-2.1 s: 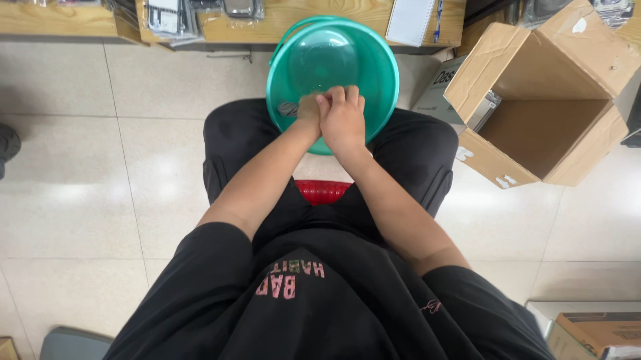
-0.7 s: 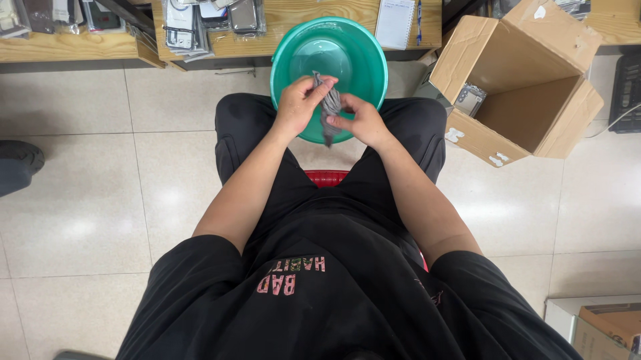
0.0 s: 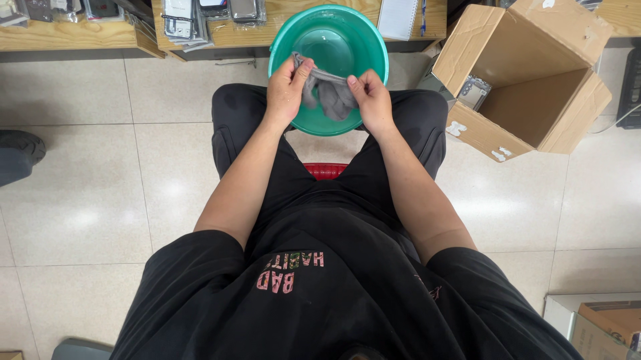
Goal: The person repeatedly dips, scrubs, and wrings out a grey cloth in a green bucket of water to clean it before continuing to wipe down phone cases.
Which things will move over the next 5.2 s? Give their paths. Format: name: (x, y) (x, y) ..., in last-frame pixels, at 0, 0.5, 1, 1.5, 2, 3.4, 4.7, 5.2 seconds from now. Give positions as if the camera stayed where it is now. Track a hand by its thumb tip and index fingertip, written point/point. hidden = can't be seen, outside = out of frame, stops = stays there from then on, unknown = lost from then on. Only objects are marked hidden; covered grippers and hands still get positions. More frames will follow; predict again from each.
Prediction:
grey cloth: (330, 92) (331, 99) (333, 74) (340, 77) (330, 100) (324, 91) (326, 89) (328, 81)
left hand: (313, 63)/(317, 69) (303, 86)/(302, 84) (269, 55)/(271, 56) (281, 58)/(279, 61) (334, 88)/(334, 84) (297, 75)/(303, 72) stops
right hand: (350, 79)/(363, 94) (367, 117)/(370, 107) (410, 75)/(410, 74) (415, 57)/(415, 63) (334, 88)/(337, 86) (347, 90)/(351, 85) (357, 80)/(362, 81) (360, 77)/(365, 78)

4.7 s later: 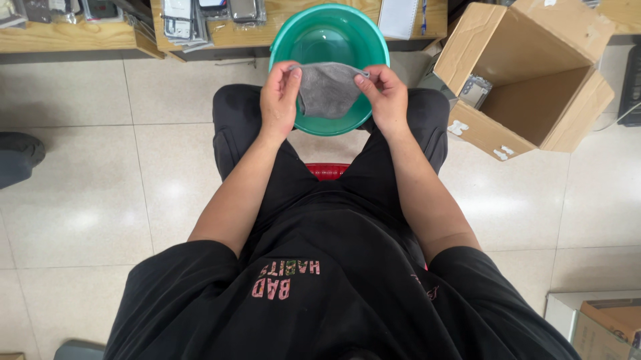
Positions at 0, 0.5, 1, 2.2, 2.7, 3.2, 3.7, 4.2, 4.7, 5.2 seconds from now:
grey cloth: (327, 89) (330, 81) (336, 85) (338, 90) (362, 97) (386, 89) (441, 85) (436, 81) (431, 81) (422, 83)
green plastic bucket: (329, 68) (329, 68) (329, 68) (329, 68) (327, 71) (329, 70) (327, 42) (202, 22) (68, 65) (117, 123)
left hand: (299, 75)/(303, 74) (300, 75)/(304, 72) (308, 75)/(311, 75) (283, 45)/(288, 46) (288, 68)/(287, 65) (292, 73)/(285, 72) (281, 74)/(270, 71) (175, 105)/(180, 90) (89, 155)/(99, 144) (147, 159)/(164, 160)
right hand: (359, 80)/(364, 81) (362, 76)/(367, 78) (370, 69)/(374, 75) (364, 103)/(357, 78) (379, 93)/(375, 68) (404, 78)/(405, 53) (482, 70)/(464, 61) (472, 69)/(462, 60) (468, 67)/(453, 57) (455, 62)/(439, 57)

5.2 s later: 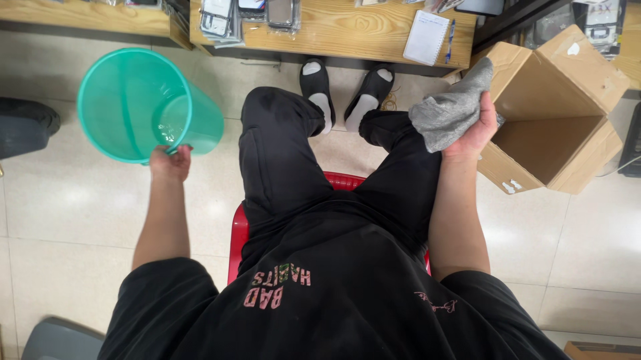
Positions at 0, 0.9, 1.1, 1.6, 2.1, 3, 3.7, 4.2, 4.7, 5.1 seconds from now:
grey cloth: (451, 110) (442, 105) (440, 104) (401, 110) (357, 124) (360, 113) (362, 115) (368, 115) (493, 124) (450, 196)
green plastic bucket: (147, 106) (188, 106) stops
left hand: (168, 145)/(183, 148) (213, 142)/(221, 146) (237, 141)/(255, 147) (341, 109)/(346, 117) (352, 113)/(349, 104) (345, 108)/(345, 113) (342, 102)/(339, 103) (343, 102)/(341, 105) (459, 117)/(460, 109) (423, 237)/(425, 229)
right hand: (486, 95)/(470, 87) (473, 93)/(481, 77) (472, 94)/(477, 76) (418, 114)/(431, 76) (386, 122)/(387, 109) (391, 119)/(391, 118) (395, 116)/(397, 114) (404, 120)/(408, 115) (546, 147)/(557, 139) (470, 269)/(475, 260)

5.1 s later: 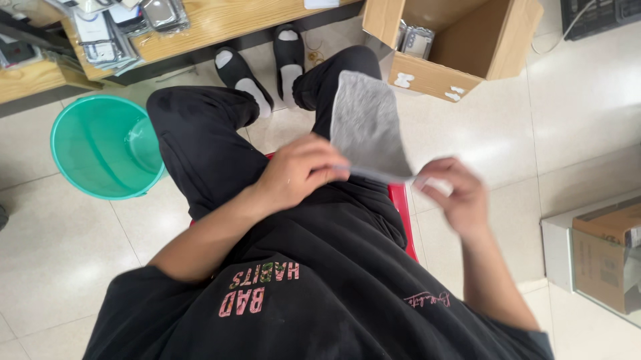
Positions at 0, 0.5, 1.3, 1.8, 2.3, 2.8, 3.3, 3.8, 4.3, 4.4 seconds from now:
grey cloth: (368, 128) (365, 133) (356, 129) (389, 67) (355, 156) (351, 143) (353, 134) (362, 143) (366, 136) (368, 127)
left hand: (350, 179)/(349, 170) (346, 113)/(346, 109) (343, 108)/(326, 103) (365, 85)/(359, 76) (326, 183)/(330, 175) (333, 141)/(323, 132) (365, 179)/(367, 122) (364, 182)/(367, 123) (355, 148)/(360, 136) (353, 131)/(355, 122)
right hand: (419, 191)/(421, 180) (403, 136)/(407, 135) (380, 120)/(383, 106) (424, 98)/(434, 89) (380, 192)/(381, 182) (379, 142)/(382, 136) (347, 148)/(358, 109) (354, 169)/(367, 112) (367, 150)/(369, 135) (364, 130)/(369, 126)

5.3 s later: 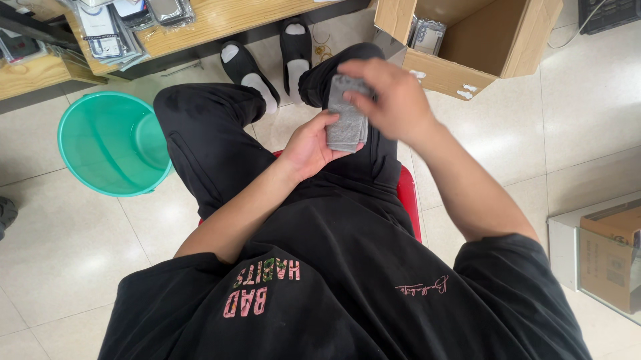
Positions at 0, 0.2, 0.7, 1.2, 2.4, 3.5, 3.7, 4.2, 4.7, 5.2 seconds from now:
grey cloth: (347, 114) (352, 117) (332, 106) (303, 103) (431, 50) (422, 58) stops
smoky translucent phone case in plastic wrap: (168, 9) (168, 9) (168, 9) (168, 9) (168, 9) (168, 9) (168, 9) (167, 5) (195, 21) (205, 28)
left hand: (340, 122)/(350, 115) (348, 127)/(355, 122) (334, 131)/(332, 111) (303, 122)/(298, 106) (322, 137)/(312, 125) (203, 4)/(197, 24) (156, 2)/(170, 28) outside/(174, 14) (199, 27)/(209, 52) (210, 43)/(192, 70)
right hand: (349, 100)/(344, 74) (353, 107)/(355, 70) (351, 72)/(347, 67) (310, 105)/(326, 75) (437, 51)/(458, 25) (331, 98)/(354, 59) (340, 95)/(360, 59) (343, 93)/(359, 62) stops

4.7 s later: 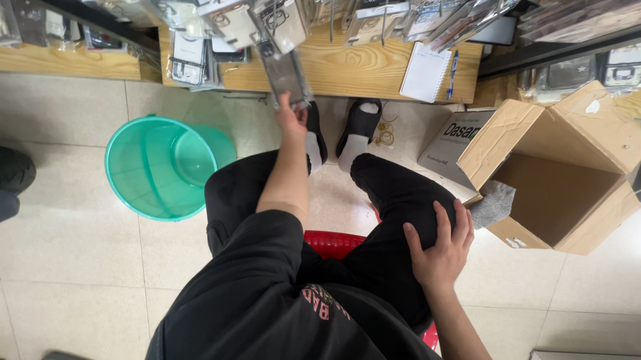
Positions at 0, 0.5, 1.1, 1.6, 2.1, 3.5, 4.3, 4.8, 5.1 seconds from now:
grey cloth: (492, 205) (492, 205) (492, 205) (492, 205) (488, 208) (333, 338) (342, 353) outside outside
smoky translucent phone case in plastic wrap: (283, 72) (290, 80) (294, 74) (331, 107) (387, 175) (324, 242) (318, 233) (326, 259) (331, 277)
left hand: (289, 88)/(285, 105) (291, 103)/(263, 116) (308, 81)/(283, 72) (338, 102)/(328, 92) (392, 184)/(407, 184) (306, 279)/(334, 265) (326, 282)/(326, 268) (332, 312)/(339, 292) (298, 314)/(341, 316)
right hand: (409, 229)/(439, 209) (414, 230)/(441, 211) (418, 231)/(443, 213) (422, 230)/(443, 213) (499, 188)/(524, 190) outside (349, 353)/(348, 345) outside outside/(317, 356)

